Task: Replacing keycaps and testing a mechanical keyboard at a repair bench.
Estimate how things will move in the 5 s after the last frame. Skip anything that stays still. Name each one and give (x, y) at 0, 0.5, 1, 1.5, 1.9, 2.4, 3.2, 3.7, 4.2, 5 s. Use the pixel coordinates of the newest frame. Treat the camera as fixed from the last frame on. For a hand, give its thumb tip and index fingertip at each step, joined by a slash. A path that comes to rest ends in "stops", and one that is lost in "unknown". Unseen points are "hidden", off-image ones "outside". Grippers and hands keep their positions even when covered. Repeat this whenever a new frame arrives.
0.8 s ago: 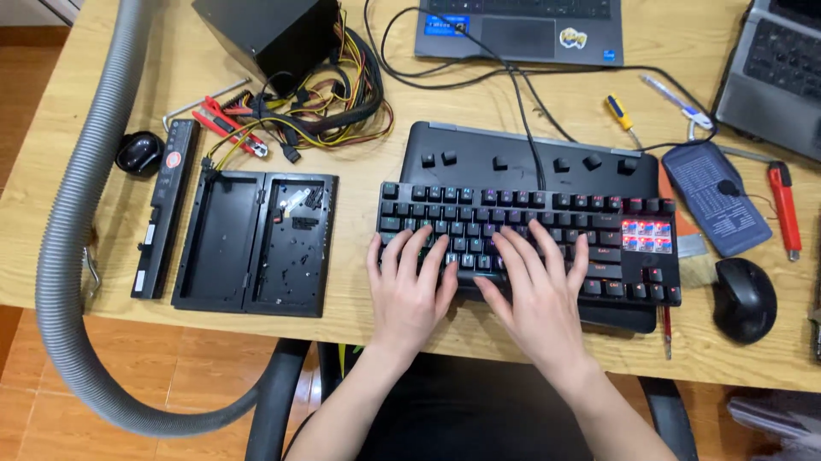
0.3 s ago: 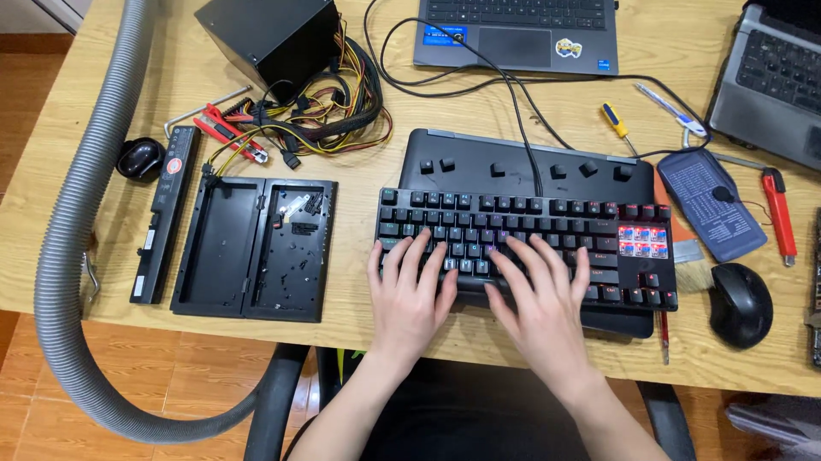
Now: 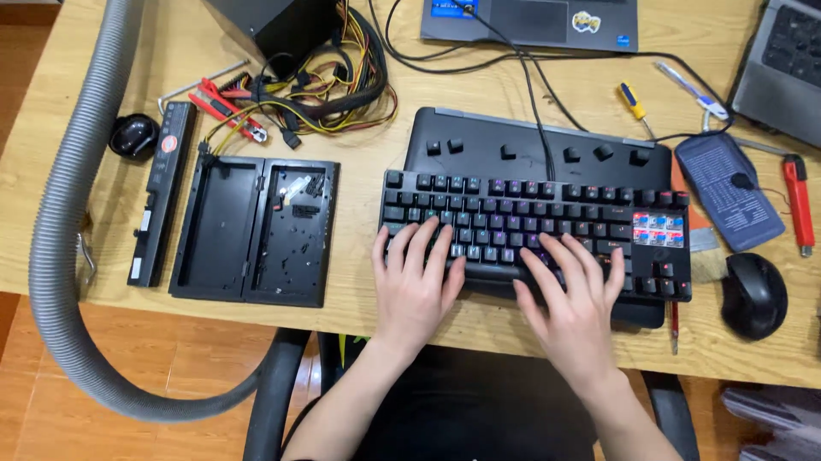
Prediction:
left hand: (459, 257)/(446, 228) (462, 254)/(448, 224) (464, 260)/(452, 229) (463, 259)/(452, 229) (462, 260)/(452, 231) (462, 258)/(451, 231) (452, 262)/(446, 239) (439, 263)/(442, 240) stops
right hand: (517, 283)/(527, 250) (525, 270)/(533, 243) (515, 265)/(534, 231) (508, 252)/(532, 222) (518, 252)/(546, 222) (541, 251)/(560, 233) (538, 255)/(547, 236) (564, 253)/(554, 227) (550, 263)/(541, 240) (562, 260)/(551, 243)

